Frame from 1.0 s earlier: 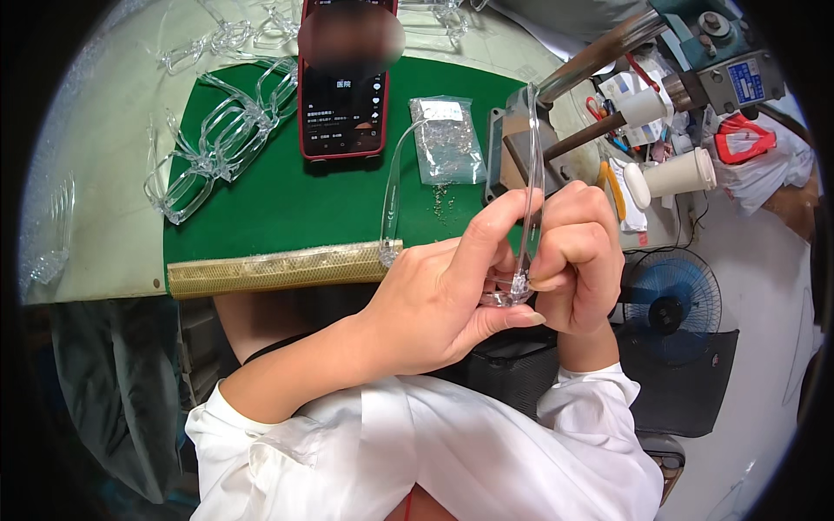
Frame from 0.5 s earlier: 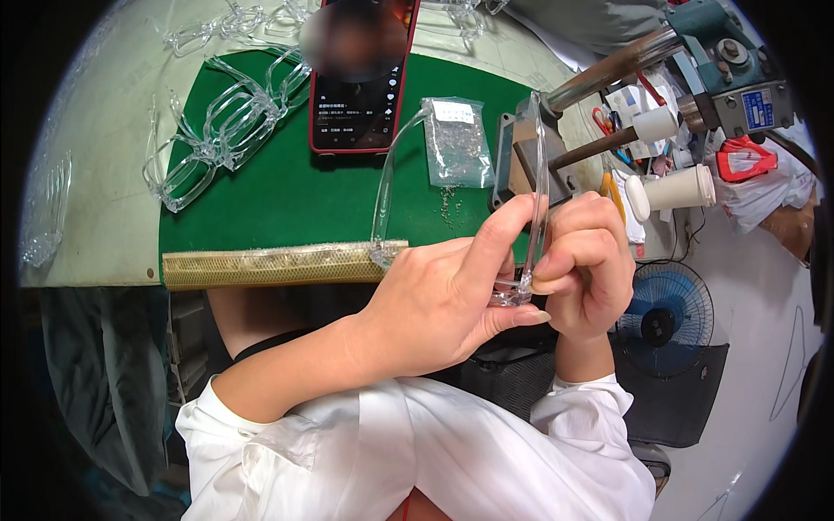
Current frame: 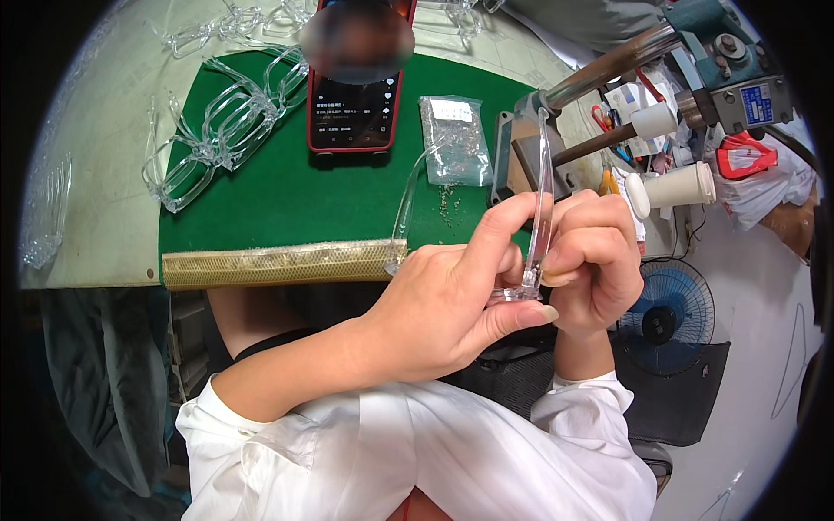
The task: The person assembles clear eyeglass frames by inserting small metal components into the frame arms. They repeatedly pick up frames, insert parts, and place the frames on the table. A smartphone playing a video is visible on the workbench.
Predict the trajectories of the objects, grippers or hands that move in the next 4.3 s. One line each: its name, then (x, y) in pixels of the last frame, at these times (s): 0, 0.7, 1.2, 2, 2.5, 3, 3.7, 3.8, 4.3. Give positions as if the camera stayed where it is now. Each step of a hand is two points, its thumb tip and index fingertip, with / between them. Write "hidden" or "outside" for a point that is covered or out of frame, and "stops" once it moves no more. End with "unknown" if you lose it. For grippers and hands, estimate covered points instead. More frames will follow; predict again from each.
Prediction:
clear eyeglass frame: (530, 264) (533, 266) (535, 261) (587, 182) (635, 136) (633, 132) (101, 238) (80, 248) (96, 246)
black hand press lever: (791, 141) (791, 141) (791, 141) (791, 141) (791, 141) (795, 171) (790, 143) (790, 143) hidden
left hand: (548, 320)/(529, 194) (551, 327)/(531, 195) (557, 315)/(526, 191) (564, 219)/(551, 194) (618, 172)/(594, 165) (621, 164)/(597, 162) (92, 257)/(113, 211) (73, 277)/(88, 233) (74, 258)/(94, 243)
right hand: (533, 274)/(547, 248) (531, 279)/(548, 252) (549, 277)/(550, 242) (616, 196)/(600, 176) (656, 139)/(655, 138) unknown

